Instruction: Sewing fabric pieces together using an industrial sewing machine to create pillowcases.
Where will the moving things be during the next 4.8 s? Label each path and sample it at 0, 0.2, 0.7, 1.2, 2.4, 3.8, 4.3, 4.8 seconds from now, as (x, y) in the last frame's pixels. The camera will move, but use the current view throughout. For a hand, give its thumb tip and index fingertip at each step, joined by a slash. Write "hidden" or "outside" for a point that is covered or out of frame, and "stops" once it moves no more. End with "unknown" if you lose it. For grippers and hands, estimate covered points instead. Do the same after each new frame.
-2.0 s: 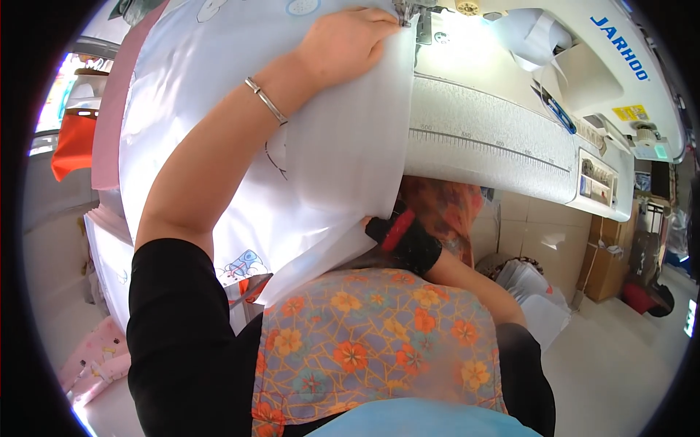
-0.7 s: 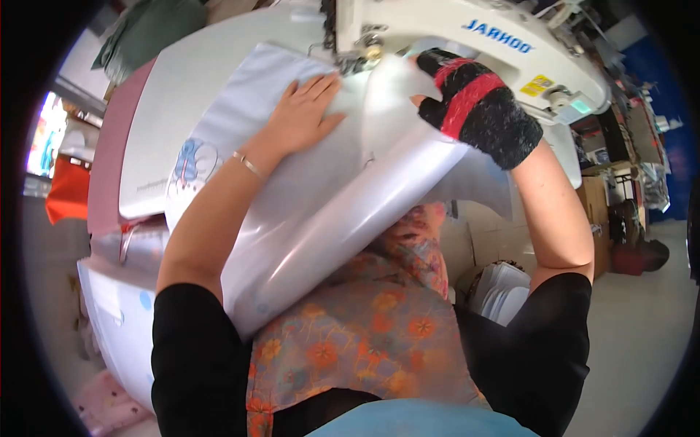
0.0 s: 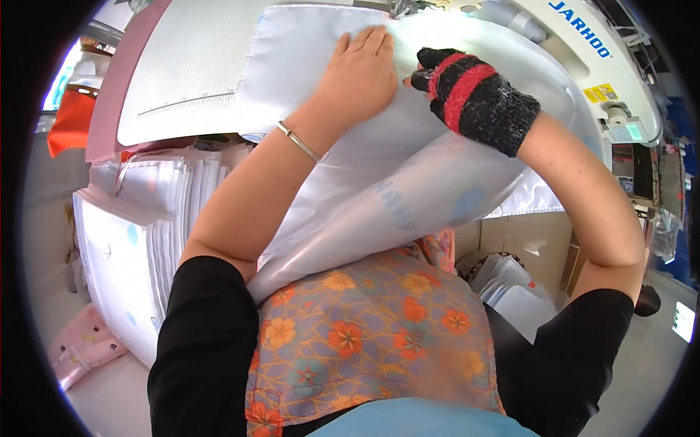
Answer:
pale blue printed pillowcase fabric: (383, 158) (390, 152) (391, 143) (350, 139) (328, 145) (310, 74) (318, 49) (331, 33)
left hand: (391, 66)/(386, 35) (381, 53)/(385, 26) (379, 64)/(377, 34) (320, 7)/outside (346, 89)/(355, 47) (353, 70)/(371, 32) (345, 146)/(374, 119) (251, 59)/(282, 41)
right hand: (437, 93)/(416, 80) (439, 93)/(408, 80) (432, 58)/(410, 45) (398, 64)/(382, 41) (413, 75)/(394, 57) (423, 65)/(398, 48) (430, 66)/(420, 48) (396, 86)/(390, 57)

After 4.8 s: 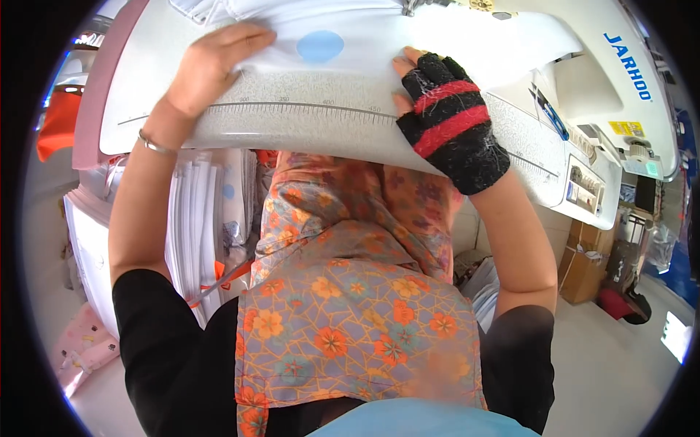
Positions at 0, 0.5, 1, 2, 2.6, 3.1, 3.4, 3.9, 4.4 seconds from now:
pale blue printed pillowcase fabric: (328, 27) (313, 21) (300, 16) (263, 58) (254, 21) outside outside (243, 18) (217, 89)
left hand: (234, 57)/(270, 36) (238, 16)/outside (235, 55)/(260, 26) (337, 145)/(375, 114) (358, 44)/(391, 29) (254, 14)/outside (251, 16)/outside (244, 73)/(250, 63) (355, 157)/(353, 149)
right hand: (404, 95)/(399, 61) (385, 71)/(390, 32) (433, 46)/(436, 17) (422, 61)/(401, 41) (421, 67)/(402, 45) (412, 62)/(397, 36) (416, 63)/(401, 38) stops

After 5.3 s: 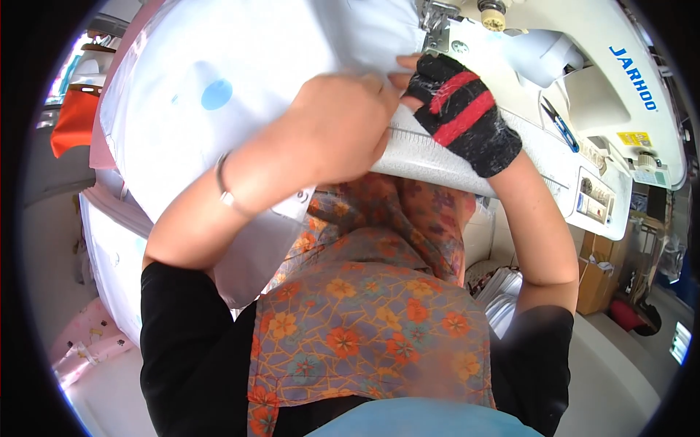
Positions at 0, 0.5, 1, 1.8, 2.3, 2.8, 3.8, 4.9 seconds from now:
pale blue printed pillowcase fabric: (241, 93) (252, 17) hidden hidden hidden hidden hidden hidden
pale blue printed pillowcase fabric: (113, 262) (113, 262) (113, 262) (136, 309) (131, 303) (137, 286) (203, 168) (213, 152)
left hand: (367, 128)/(374, 107) (226, 59)/(244, 32) (228, 176)/(208, 150) (150, 259)/(149, 256) (149, 256)/(144, 253) (81, 213)/(87, 204) (369, 12)/outside (357, 5)/outside
right hand: (412, 95)/(398, 79) (354, 60)/(354, 54) (398, 49)/(385, 35) (408, 33)/(394, 21) (407, 36)/(395, 24) (404, 45)/(391, 30) (360, 209)/(349, 180) (363, 67)/(358, 46)

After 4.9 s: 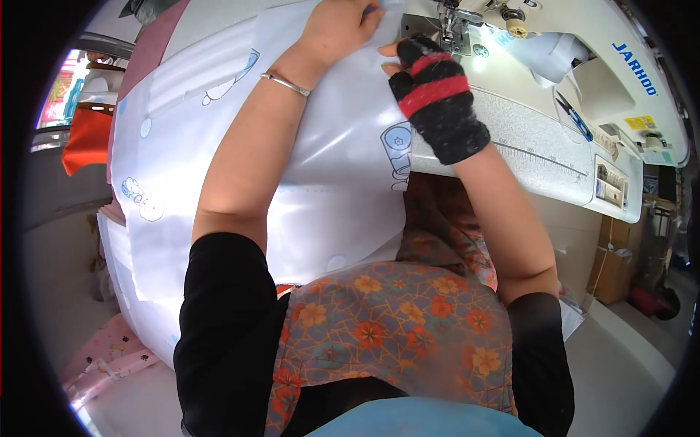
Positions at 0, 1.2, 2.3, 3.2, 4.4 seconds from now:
pale blue printed pillowcase fabric: (268, 153) (293, 176) (352, 206) (295, 160) (345, 198)
left hand: (376, 14)/outside (414, 62)/(419, 34) (360, 108)/(365, 73) (117, 163)/(115, 164) (436, 93)/(437, 67)
right hand: (390, 73)/(384, 53) (420, 133)/(408, 118) (420, 203)/(422, 168) (404, 237)/(400, 211) (394, 241)/(387, 225)

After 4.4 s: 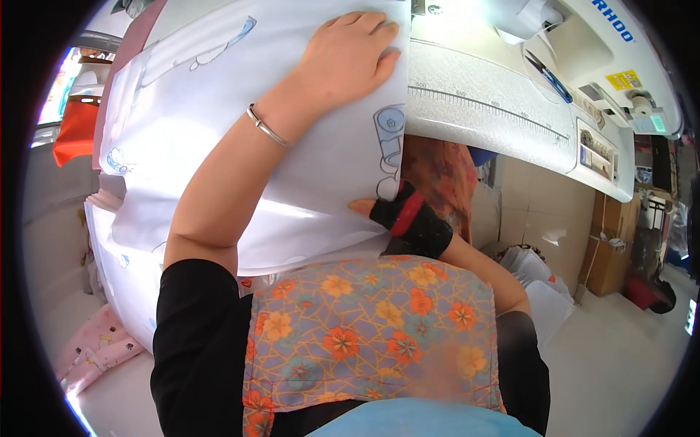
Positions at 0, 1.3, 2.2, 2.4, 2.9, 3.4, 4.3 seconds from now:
pale blue printed pillowcase fabric: (268, 126) (259, 75) (264, 71) (264, 68) (261, 63) (268, 29) (225, 63)
left hand: (392, 51)/(392, 28) (378, 71)/(382, 39) (226, 152)/(242, 114) (142, 156)/(150, 124) (163, 142)/(171, 114) (162, 92)/(181, 63) (198, 169)/(210, 141)
right hand: (353, 204)/(348, 189) (361, 132)/(350, 131) (405, 127)/(383, 112) (404, 127)/(377, 110) (402, 130)/(380, 105) (383, 75)/(382, 49) (386, 51)/(388, 20)

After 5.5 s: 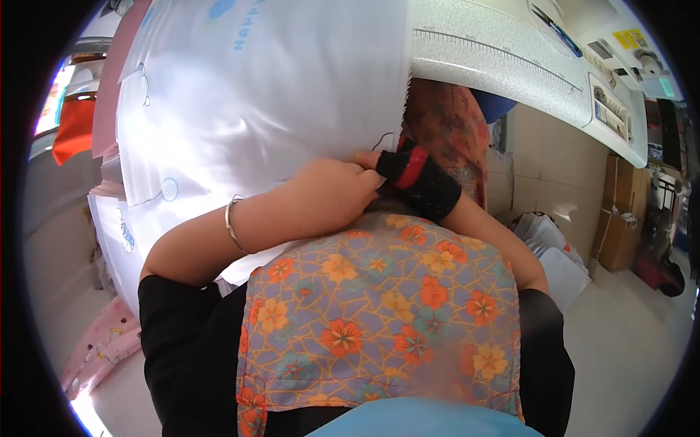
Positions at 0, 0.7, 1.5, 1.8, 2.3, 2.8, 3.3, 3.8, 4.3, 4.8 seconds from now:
pale blue printed pillowcase fabric: (262, 104) (273, 93) (264, 83) (275, 83) (283, 85) (277, 71) (268, 64) (278, 58) (276, 43) (279, 51)
left hand: (365, 198)/(358, 191) (390, 10)/outside (396, 11)/outside outside (350, 9)/outside (397, 16)/outside (393, 2)/outside (387, 10)/outside (372, 59)/(385, 20) (322, 111)/(354, 76)
right hand: (356, 151)/(344, 138) (370, 158)/(366, 145) (376, 127)/(371, 112) (383, 138)/(374, 116) (393, 90)/(383, 70) (377, 115)/(376, 97) (378, 102)/(375, 88) (389, 96)/(398, 83) (391, 84)/(391, 83) (446, 69)/(434, 48)

